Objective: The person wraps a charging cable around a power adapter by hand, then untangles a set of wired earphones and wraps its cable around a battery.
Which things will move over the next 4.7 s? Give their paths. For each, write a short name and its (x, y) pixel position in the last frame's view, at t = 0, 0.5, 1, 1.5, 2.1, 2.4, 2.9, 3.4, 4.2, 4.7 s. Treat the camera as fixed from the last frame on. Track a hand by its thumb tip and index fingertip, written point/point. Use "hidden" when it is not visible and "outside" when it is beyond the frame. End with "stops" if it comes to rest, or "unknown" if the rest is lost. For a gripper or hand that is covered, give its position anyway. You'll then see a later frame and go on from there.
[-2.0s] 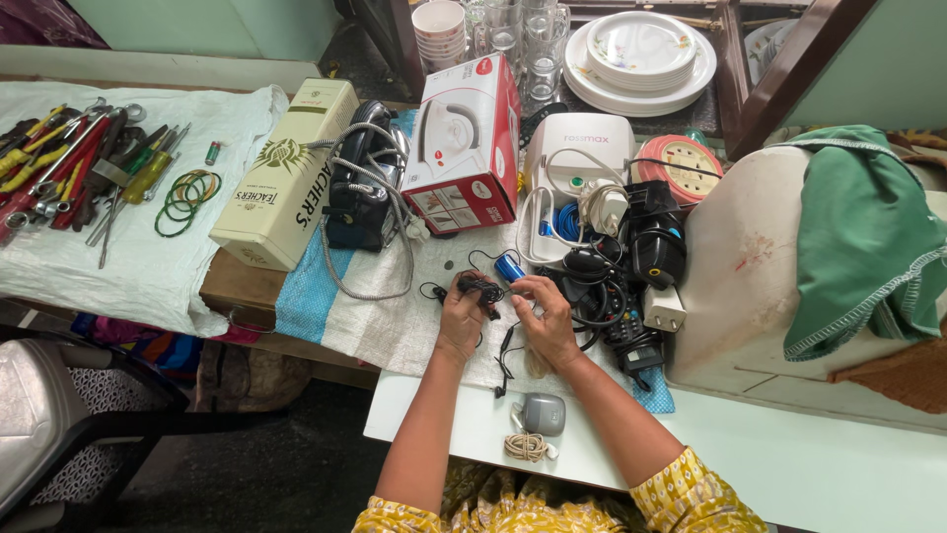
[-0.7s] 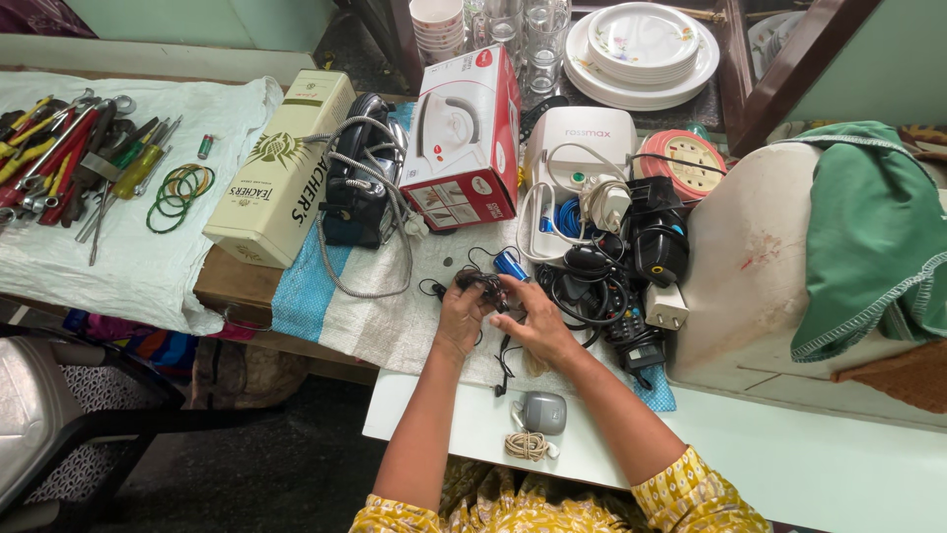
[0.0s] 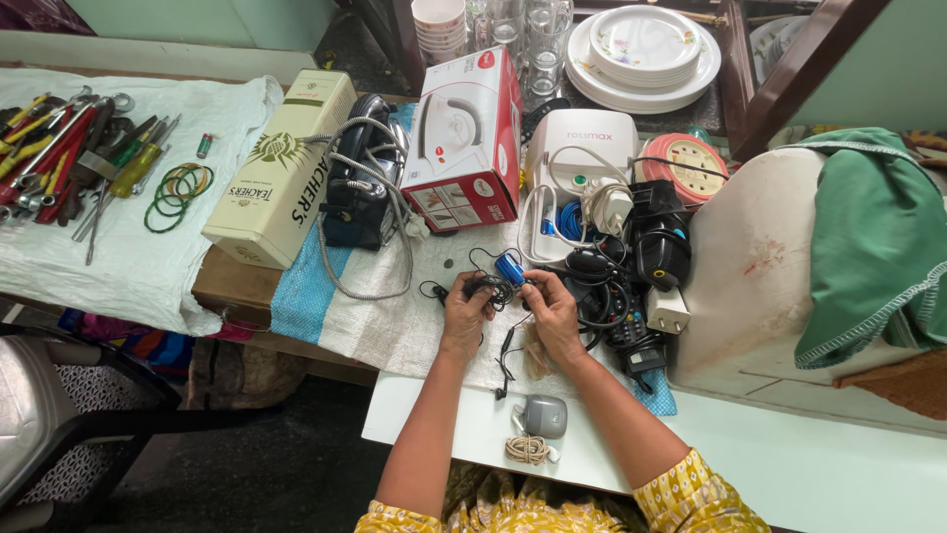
black wired earphones: (487, 290) (487, 288) (484, 292) (495, 293) (493, 299) (496, 301) (502, 302) (504, 306) (509, 304) (501, 298)
left hand: (488, 286)/(482, 275) (488, 287)/(484, 278) (489, 286)/(476, 273) (500, 295)/(501, 277) (498, 292)/(489, 284) (500, 296)/(492, 291) (504, 299)/(500, 291) (503, 308)/(503, 298) (504, 302)/(501, 298) (493, 294)/(496, 287)
right hand: (524, 288)/(522, 277) (523, 288)/(522, 280) (513, 300)/(507, 294) (514, 296)/(513, 292) (518, 299)/(507, 297) (511, 303)/(502, 296) (518, 298)/(516, 296) (523, 295)/(521, 296) (527, 286)/(527, 285) (525, 290)/(519, 281)

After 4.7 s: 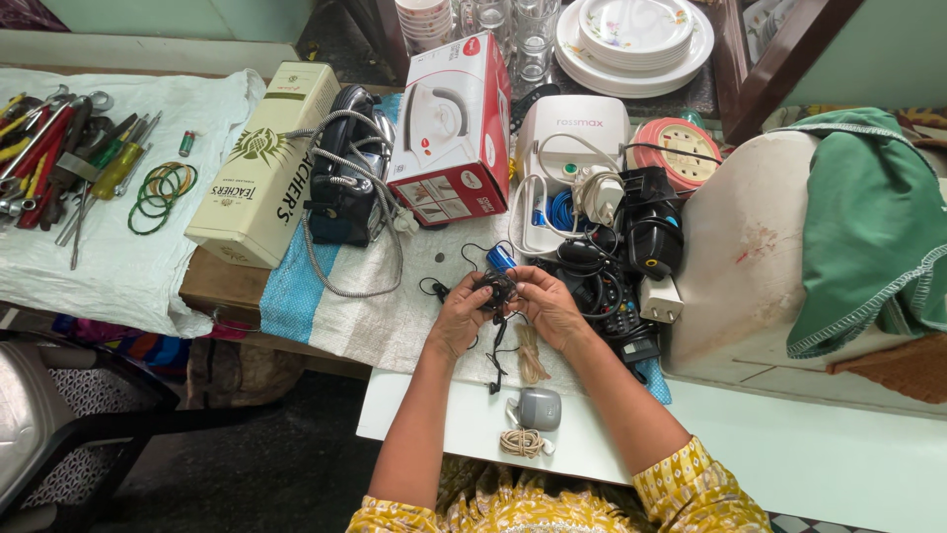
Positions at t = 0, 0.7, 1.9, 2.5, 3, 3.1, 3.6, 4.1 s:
left hand: (487, 288)/(490, 281) (488, 291)/(492, 282) (488, 292)/(484, 278) (472, 278)/(466, 262) (493, 289)/(487, 269) (480, 282)/(468, 268) (468, 277)/(461, 270) (494, 288)/(493, 265)
right hand: (519, 284)/(513, 274) (517, 282)/(512, 283) (529, 277)/(526, 268) (497, 308)/(500, 289) (520, 288)/(521, 280) (526, 284)/(523, 274) (523, 278)/(517, 264) (526, 275)/(521, 276)

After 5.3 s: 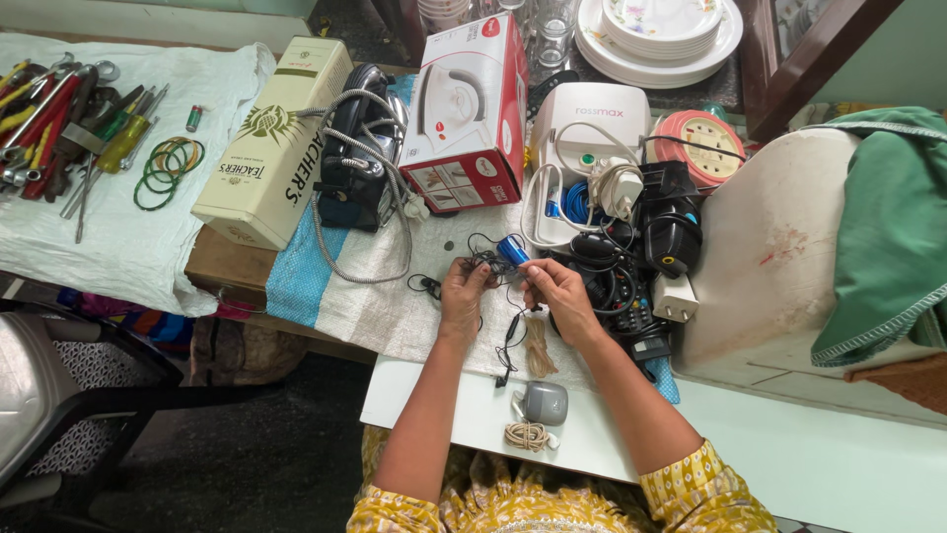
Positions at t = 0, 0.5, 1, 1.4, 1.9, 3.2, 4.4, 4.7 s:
black wired earphones: (491, 266) (500, 276) (503, 273) (506, 275) (514, 281) (508, 277) (515, 281) (514, 283)
left hand: (484, 265)/(481, 264) (499, 275)/(494, 262) (491, 268)/(497, 270) (496, 282)/(487, 253) (513, 277)/(509, 268) (509, 275)/(497, 256) (497, 271)/(496, 266) (496, 271)/(493, 270)
right hand: (534, 269)/(522, 269) (517, 286)/(520, 278) (524, 279)/(524, 274) (524, 282)/(527, 270) (529, 277)/(525, 268) (530, 272)/(531, 271) (525, 276)/(529, 265) (532, 272)/(537, 264)

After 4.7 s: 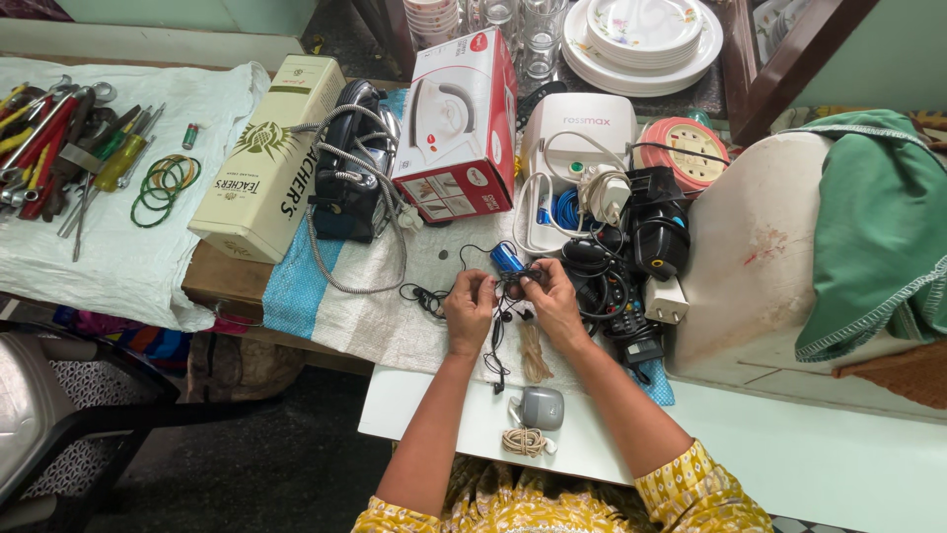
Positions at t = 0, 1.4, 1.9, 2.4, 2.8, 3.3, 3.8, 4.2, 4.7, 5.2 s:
black wired earphones: (506, 290) (478, 264) (483, 262) (493, 277) (509, 286) (478, 290) (480, 287) (493, 296) (505, 289) (506, 291)
left hand: (489, 278)/(485, 278) (474, 275)/(460, 264) (479, 277)/(472, 274) (465, 271)/(464, 276) (510, 295)/(510, 283) (458, 274)/(461, 273) (461, 271)/(463, 269) (484, 277)/(486, 276) (501, 287)/(500, 285) (503, 291)/(495, 288)
right hand: (524, 278)/(528, 271) (501, 302)/(505, 285) (527, 278)/(523, 278) (542, 277)/(535, 276) (534, 278)/(526, 278) (534, 275)/(529, 270) (526, 277)/(522, 267) (504, 293)/(507, 283) (535, 272)/(529, 277) (528, 274)/(524, 274)

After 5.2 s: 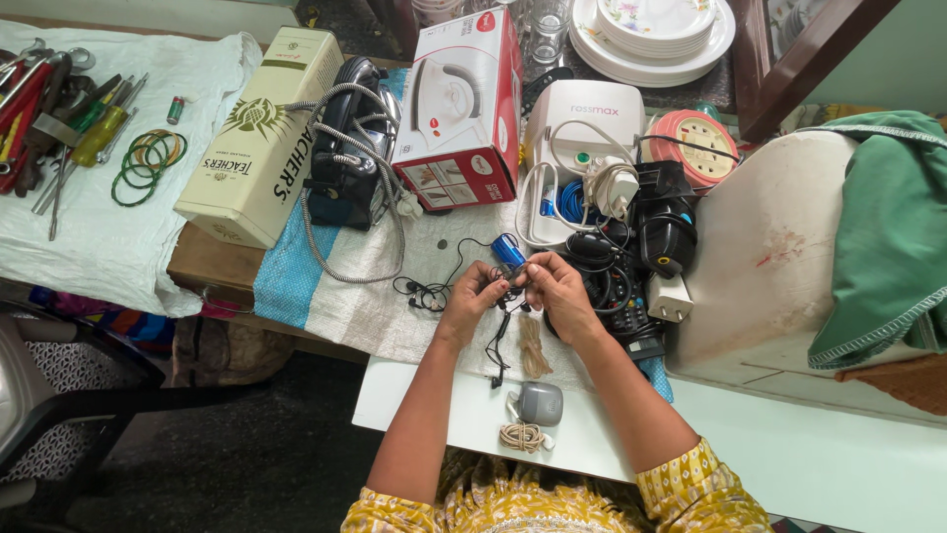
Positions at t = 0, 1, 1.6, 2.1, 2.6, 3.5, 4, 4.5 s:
black wired earphones: (507, 284) (484, 275) (486, 278) (493, 282) (483, 277) (484, 279) (478, 285) (480, 292)
left hand: (505, 284)/(496, 281) (493, 282)/(484, 268) (491, 280)/(481, 264) (500, 286)/(491, 270) (496, 283)/(487, 266) (495, 278)/(486, 264) (468, 268)/(476, 264) (476, 275)/(482, 269)
right hand: (531, 268)/(527, 268) (517, 284)/(519, 274) (516, 291)/(514, 276) (519, 289)/(520, 283) (562, 259)/(562, 255) (509, 289)/(510, 283) (545, 266)/(553, 252) (517, 282)/(516, 272)

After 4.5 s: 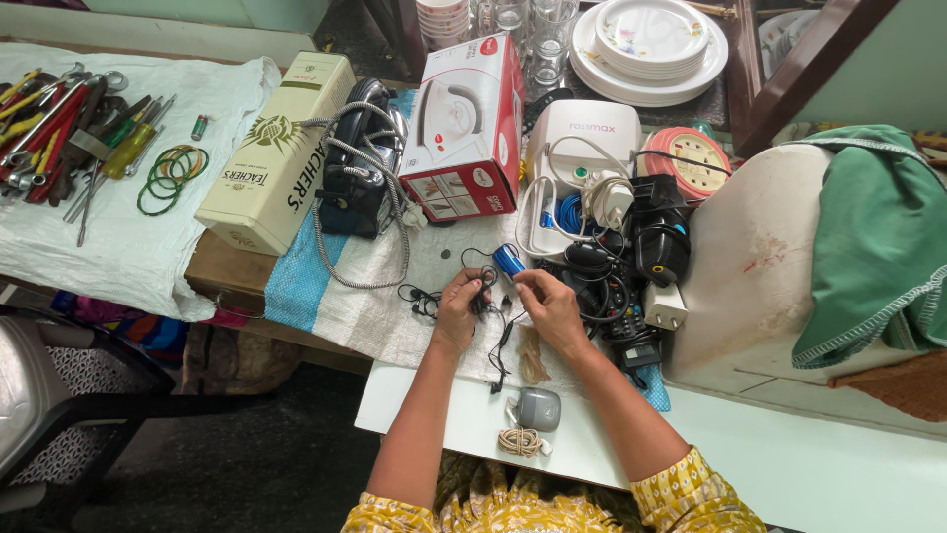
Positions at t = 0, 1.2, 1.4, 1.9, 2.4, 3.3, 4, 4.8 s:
black wired earphones: (482, 298) (490, 303) (486, 305) (493, 306) (504, 307) (501, 310) stops
left hand: (478, 281)/(485, 276) (487, 277)/(488, 276) (478, 274)/(481, 274) (487, 276)/(488, 276) (504, 292)/(504, 290) (502, 289)/(506, 293) (477, 271)/(482, 279) (484, 297)/(485, 281)
right hand: (517, 287)/(516, 278) (529, 277)/(531, 266) (521, 286)/(521, 273) (515, 290)/(509, 282) (533, 274)/(532, 273) (511, 289)/(513, 288) (511, 302)/(501, 300) (507, 295)/(512, 291)

